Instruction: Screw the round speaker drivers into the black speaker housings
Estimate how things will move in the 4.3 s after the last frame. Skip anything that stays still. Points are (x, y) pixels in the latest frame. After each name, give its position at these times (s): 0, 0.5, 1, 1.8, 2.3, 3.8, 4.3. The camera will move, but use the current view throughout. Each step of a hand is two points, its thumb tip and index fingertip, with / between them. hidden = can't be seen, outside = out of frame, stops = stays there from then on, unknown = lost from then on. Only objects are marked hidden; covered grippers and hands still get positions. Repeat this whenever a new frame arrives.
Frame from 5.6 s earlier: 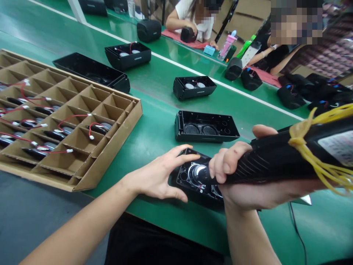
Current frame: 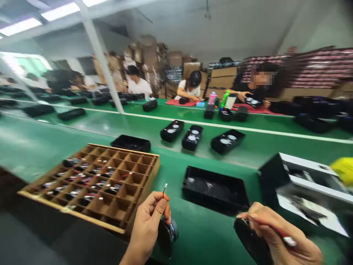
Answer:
round speaker driver: (168, 234) (201, 218) (201, 244) (221, 254) (208, 177) (204, 185) (205, 185)
round speaker driver: (251, 237) (250, 247) (250, 254) (296, 254) (237, 179) (224, 193) (224, 192)
left hand: (167, 199)/(169, 205) (190, 216)/(194, 217) outside outside/(222, 244) (205, 184)/(202, 173) (201, 191)/(204, 183) (203, 190)/(206, 181)
right hand: (260, 228)/(250, 223) (227, 247)/(219, 236) outside/(236, 242) (310, 256)/(292, 241) (239, 181)/(235, 172) (225, 197)/(222, 185) (227, 196)/(223, 186)

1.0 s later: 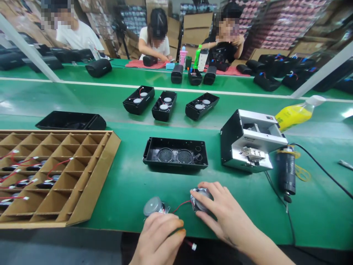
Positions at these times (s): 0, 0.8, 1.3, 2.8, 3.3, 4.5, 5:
round speaker driver: (155, 209) (176, 209) (162, 145) (165, 153) (166, 153) (167, 153) (171, 146)
round speaker driver: (201, 199) (234, 190) (194, 141) (186, 157) (186, 157) (185, 159) (211, 178)
left hand: (175, 235)/(182, 236) (176, 217)/(180, 199) (162, 152)/(160, 141) (164, 159)/(167, 150) (165, 158)/(169, 149) (164, 157)/(169, 149) (180, 158)/(185, 147)
right hand: (200, 208)/(192, 194) (242, 189)/(233, 180) (195, 142)/(194, 133) (186, 159)/(183, 149) (187, 158)/(184, 149) (185, 157)/(182, 150) unknown

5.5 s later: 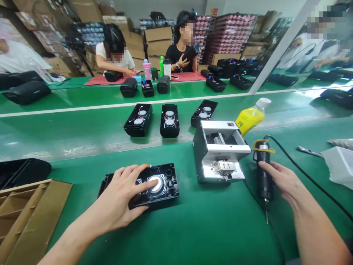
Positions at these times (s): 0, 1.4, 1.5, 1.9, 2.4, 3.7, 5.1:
black electric screwdriver: (264, 171) (338, 137) (339, 141) hidden (232, 167) (214, 153) outside
black speaker housing: (141, 189) (168, 212) (166, 215) (165, 218) (165, 217) (166, 216) (173, 219)
left hand: (141, 198)/(156, 183) (171, 223)/(190, 209) (169, 225)/(188, 211) (170, 234)/(187, 215) (171, 231)/(186, 213) (173, 231)/(186, 213) (169, 231)/(176, 207)
right hand: (261, 153)/(261, 159) outside/(261, 120) outside/(267, 122) unknown

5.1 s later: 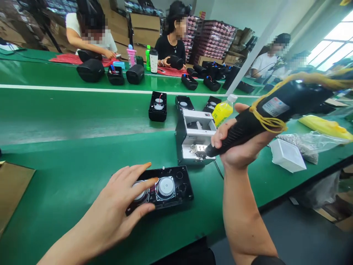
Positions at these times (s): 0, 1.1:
black electric screwdriver: (268, 114) (166, 124)
left hand: (149, 200)/(156, 181) (167, 195)/(150, 179)
right hand: (290, 120)/(234, 107) (177, 132)/(147, 125)

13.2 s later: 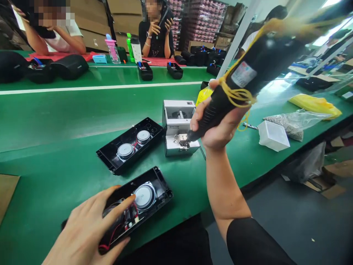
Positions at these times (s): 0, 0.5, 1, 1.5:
black electric screwdriver: (240, 81) (217, 89) (198, 124) (175, 164)
black speaker housing: (122, 210) (131, 200) (135, 196) (135, 198)
left hand: (118, 228)/(130, 198) (143, 217)/(150, 189) (135, 225)/(145, 205) (132, 224)/(136, 208)
right hand: (244, 98)/(210, 85) (232, 101)/(197, 89) unknown

